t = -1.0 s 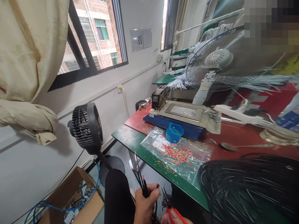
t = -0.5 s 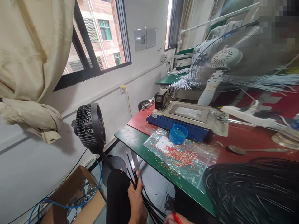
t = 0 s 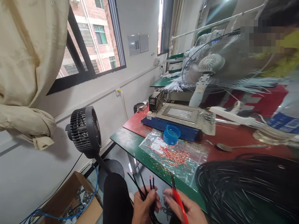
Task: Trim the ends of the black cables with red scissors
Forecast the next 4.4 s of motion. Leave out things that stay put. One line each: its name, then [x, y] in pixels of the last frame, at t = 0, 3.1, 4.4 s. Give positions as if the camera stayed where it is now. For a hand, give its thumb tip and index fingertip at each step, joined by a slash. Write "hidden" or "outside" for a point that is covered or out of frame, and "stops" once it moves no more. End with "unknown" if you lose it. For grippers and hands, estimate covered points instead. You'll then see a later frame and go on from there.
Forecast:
left hand: [154, 189]/[155, 189] [158, 192]/[157, 199] [159, 193]/[158, 205]
right hand: [165, 198]/[163, 194] [164, 191]/[167, 210] [164, 188]/[166, 212]

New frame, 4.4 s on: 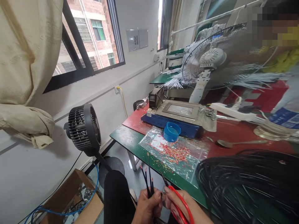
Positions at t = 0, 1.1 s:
red scissors: [172, 194] [174, 204]
bunch of black cables: [150, 191] [153, 197]
left hand: [159, 190]/[158, 201] [163, 205]/[160, 208]
right hand: [164, 185]/[167, 208] [165, 198]/[170, 214]

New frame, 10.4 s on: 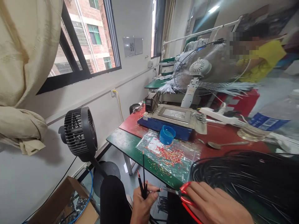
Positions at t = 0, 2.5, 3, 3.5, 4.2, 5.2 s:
red scissors: [184, 195] hidden hidden [174, 193] [170, 195] [170, 198]
bunch of black cables: [144, 191] [143, 193] [145, 193] [146, 194] [148, 196] [149, 196]
left hand: [157, 191]/[157, 191] [154, 187]/[155, 189] [157, 188]/[157, 192] [158, 193]/[159, 196] [159, 196]/[159, 200] [158, 197]/[160, 207]

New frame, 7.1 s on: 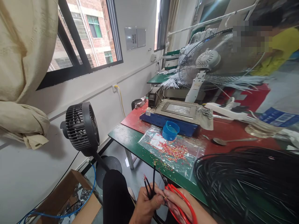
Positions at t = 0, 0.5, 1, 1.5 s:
red scissors: [174, 195] [174, 187] [173, 186] [175, 184]
left hand: [161, 195]/[164, 200] [160, 191]/[162, 191] stops
right hand: [164, 189]/[171, 207] [167, 180]/[168, 196] [164, 185]/[166, 197] [168, 178]/[161, 184]

